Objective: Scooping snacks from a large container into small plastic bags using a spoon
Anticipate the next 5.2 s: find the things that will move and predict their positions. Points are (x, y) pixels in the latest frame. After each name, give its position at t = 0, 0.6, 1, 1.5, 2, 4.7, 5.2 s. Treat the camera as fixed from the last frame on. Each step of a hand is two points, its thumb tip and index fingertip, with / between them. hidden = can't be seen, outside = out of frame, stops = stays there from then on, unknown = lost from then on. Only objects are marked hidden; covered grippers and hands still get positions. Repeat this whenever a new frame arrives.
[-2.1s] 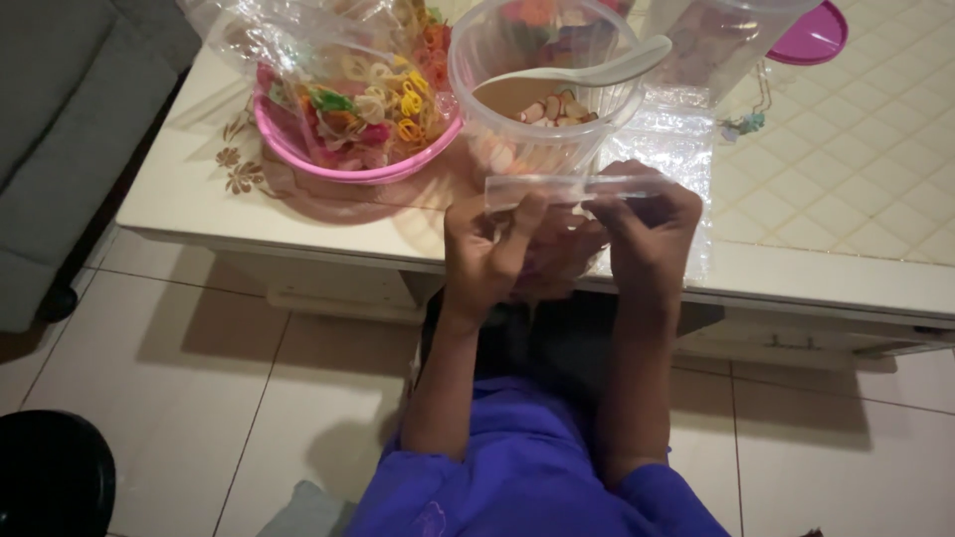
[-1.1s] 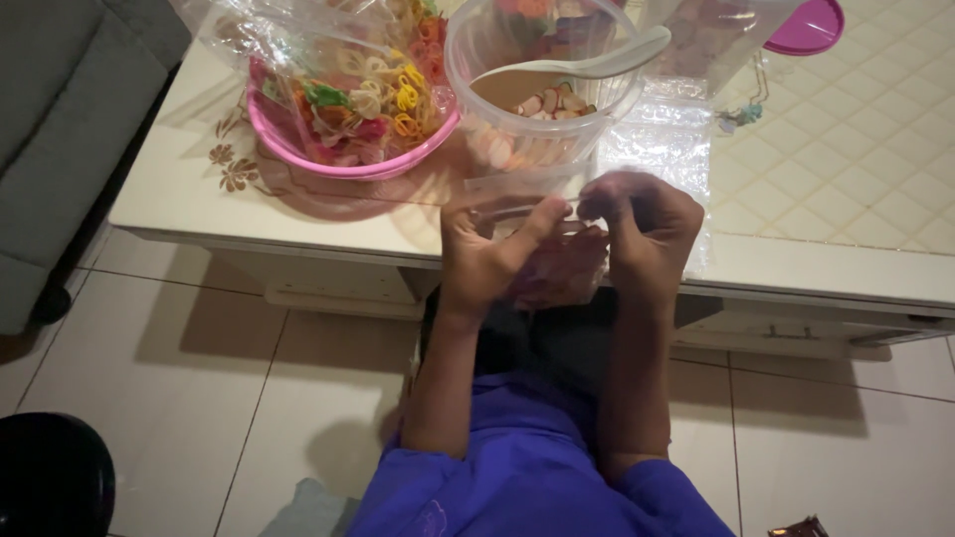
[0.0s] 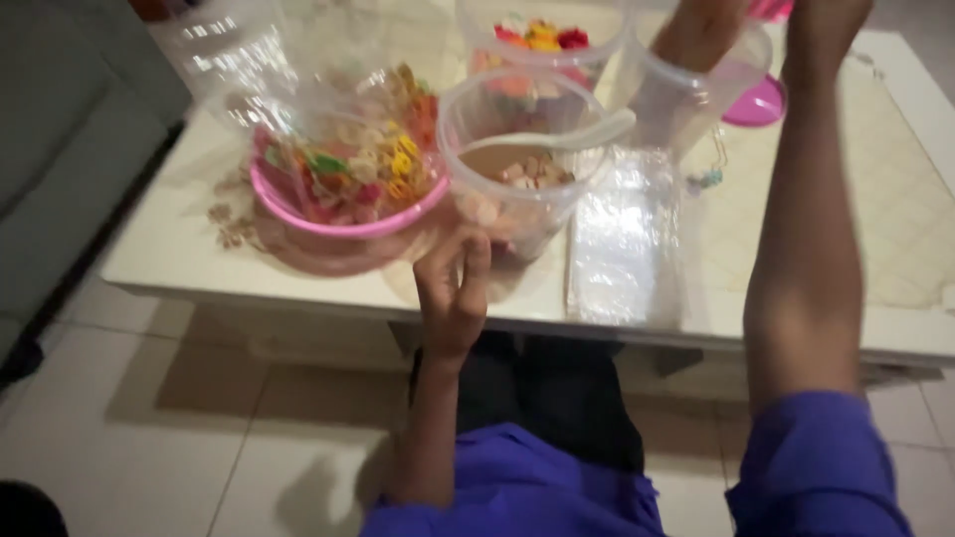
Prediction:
clear zip bag full of brown chips: (698, 33) (688, 53) (688, 53) (688, 53) (688, 53) hidden hidden
small clear zip bag: hidden (627, 248) (682, 162) (639, 368) (571, 373) (530, 338) (529, 334)
left hand: (478, 236)/(509, 248) (467, 224)/(491, 261) (449, 243)/(475, 278) (558, 317)/(541, 357) (511, 315)/(496, 353) (514, 289)/(499, 331) (518, 288)/(507, 326)
right hand: outside/(773, 8) (646, 240)/(674, 221) (733, 209)/(736, 201) (726, 266)/(683, 268) (610, 311)/(598, 305) unknown

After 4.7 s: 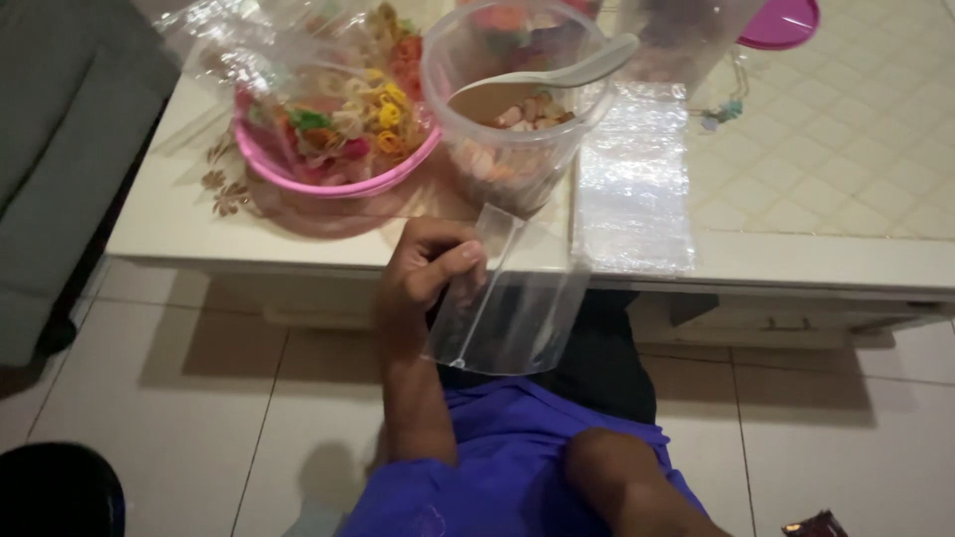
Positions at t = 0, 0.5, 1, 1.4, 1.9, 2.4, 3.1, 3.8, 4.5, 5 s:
small clear zip bag: (510, 295) (511, 292) (510, 294) (508, 297) (509, 298) (497, 259) (496, 196) (497, 222) (538, 258) (554, 207)
left hand: (487, 246)/(476, 290) (494, 244)/(486, 284) (497, 249)/(491, 286) (488, 248)/(478, 292) (483, 252)/(467, 292) (498, 252)/(461, 281) (514, 211)/(503, 252) (548, 242)/(525, 276) (450, 232)/(461, 232) (485, 351)/(444, 180)

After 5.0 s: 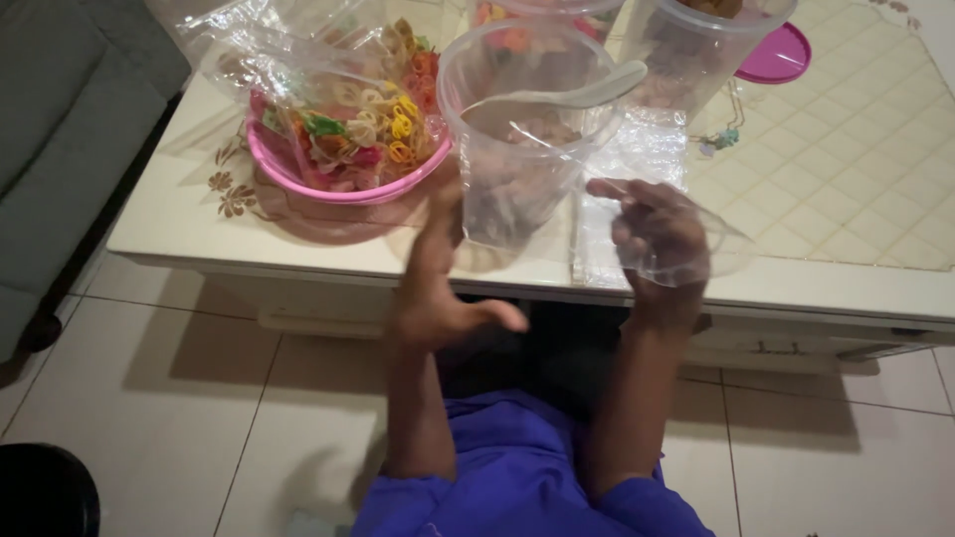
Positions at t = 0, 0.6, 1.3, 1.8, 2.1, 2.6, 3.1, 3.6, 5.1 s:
small clear zip bag: (582, 201) (392, 208) (332, 190) (339, 201) (343, 208) (354, 219) (348, 195) (349, 200) (346, 211)
white plastic spoon: (552, 101) (552, 101) (533, 116) (534, 102) (539, 93) (518, 109) (548, 112) (538, 87) (535, 116)
left hand: (517, 333)/(481, 168) (486, 244)/(418, 150) (360, 219)/(333, 153) (365, 229)/(335, 143) (376, 216)/(340, 150) (406, 204)/(353, 154) (346, 204)/(356, 152) (348, 221)/(346, 157) (293, 266)/(331, 173)
right hand: (624, 222)/(610, 195) (550, 179)/(549, 168) (546, 102)/(602, 106) (579, 67)/(634, 111) (607, 47)/(636, 109) (593, 73)/(678, 120) (565, 86)/(629, 108) (594, 41)/(648, 94) (549, 73)/(610, 112)

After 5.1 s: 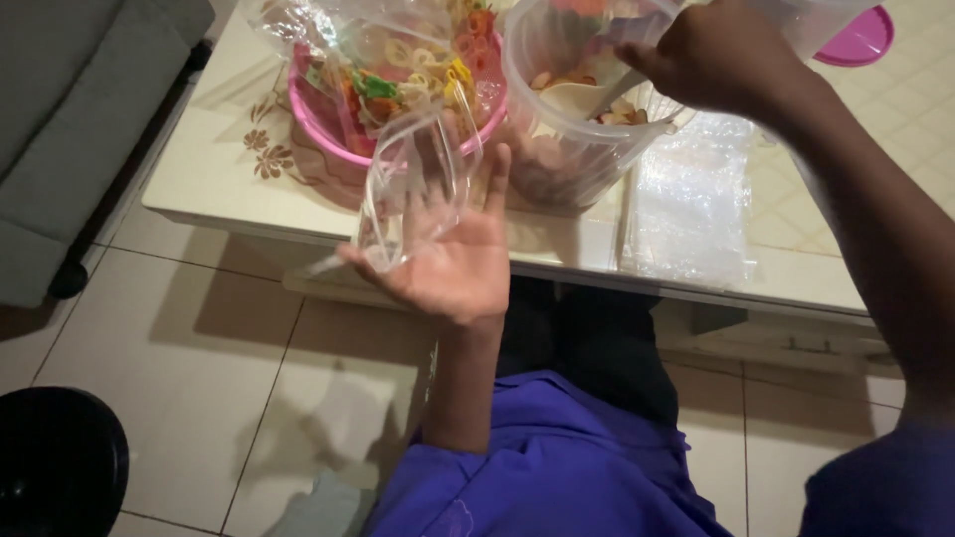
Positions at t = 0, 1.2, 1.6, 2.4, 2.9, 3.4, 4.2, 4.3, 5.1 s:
small clear zip bag: (403, 194) (420, 183) (416, 185) (405, 186) (412, 196) (411, 185) (379, 189) (380, 190) (439, 192)
white plastic spoon: (600, 95) (594, 19) (637, 17) (617, 58) (615, 67) (613, 78) (606, 101) (606, 101) (604, 90)
left hand: (345, 250)/(389, 152) (409, 189)/(416, 124) (409, 188)/(402, 129) (416, 191)/(399, 129) (442, 182)/(415, 129) (431, 173)/(408, 123) (414, 171)/(361, 134) (411, 171)/(359, 134) (459, 206)/(428, 122)
right hand: (621, 49)/(683, 96) (652, 52)/(770, 121) (678, 7)/(774, 54) (729, 32)/(735, 56) unknown

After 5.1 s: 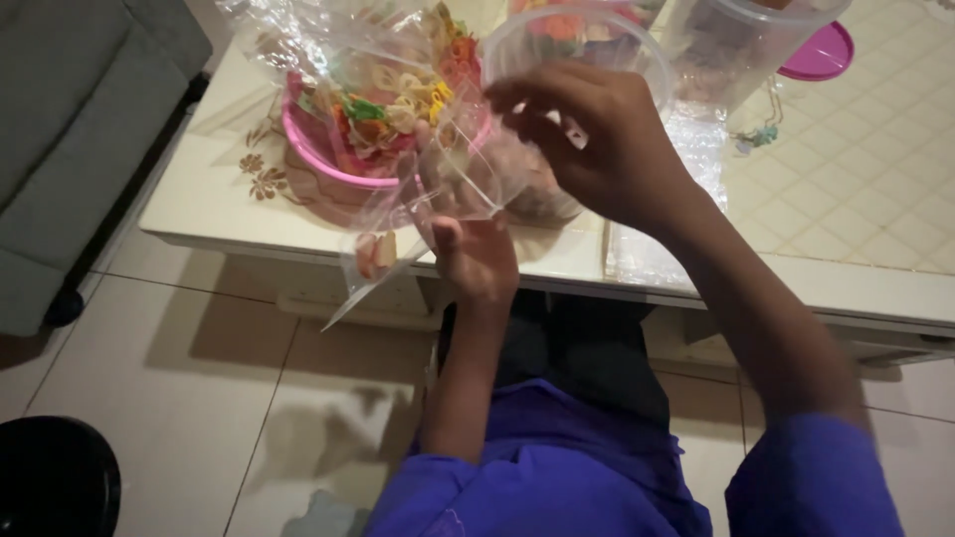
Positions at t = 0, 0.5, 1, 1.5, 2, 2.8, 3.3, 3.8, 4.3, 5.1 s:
small clear zip bag: (422, 209) (416, 181) (394, 194) (403, 199) (405, 197) (378, 198) (372, 194) (393, 195) (394, 194) (382, 217)
white plastic spoon: (577, 110) (578, 106) (564, 88) (589, 43) (575, 44) (588, 89) (579, 54) (605, 42) (609, 47) (576, 44)
left hand: (441, 221)/(410, 144) (420, 187)/(418, 154) (415, 202)/(410, 151) (432, 189)/(397, 146) (436, 179)/(392, 153) (376, 197)/(370, 155) (378, 205)/(383, 176) (406, 200)/(420, 197) (409, 200)/(399, 138) (405, 217)/(380, 163)
right hand: (517, 112)/(507, 98) (619, 104)/(618, 110) (589, 90)/(602, 82) (669, 46)/(622, 50) (679, 48)/(672, 41) (588, 116)/(591, 103) (619, 53)/(644, 57) (645, 54)/(661, 44) (645, 55)/(637, 54) (669, 85)/(669, 84)

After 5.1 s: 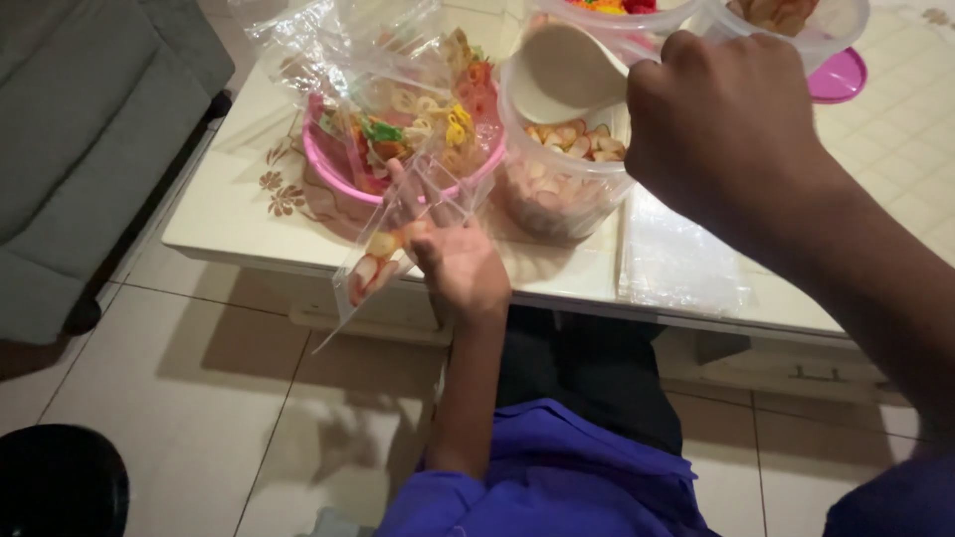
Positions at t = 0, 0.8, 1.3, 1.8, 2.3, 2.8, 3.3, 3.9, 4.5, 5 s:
small clear zip bag: (400, 239) (405, 231) (422, 220) (416, 227) (399, 228) (399, 220) (413, 218) (416, 220) (422, 231) (426, 226)
white plastic spoon: (594, 75) (585, 98) (632, 83) (560, 118) (570, 140) (588, 93) (638, 76) (642, 76) (557, 137) (589, 120)
left hand: (422, 239)/(399, 186) (416, 238)/(429, 232) (437, 219)/(422, 165) (429, 226)/(419, 167) (403, 227)/(416, 232) (404, 220)/(399, 160) (428, 218)/(420, 159) (436, 219)/(418, 161) (463, 212)/(420, 181) (468, 224)/(415, 177)
right hand: (685, 115)/(685, 114) (633, 103)/(627, 103) (697, 96)/(701, 110) (626, 171)/(625, 164) (606, 138)/(606, 127) (647, 97)/(631, 100) (709, 86)/(679, 83) (700, 87)/(681, 84) (614, 139)/(631, 151) (610, 115)/(581, 93)

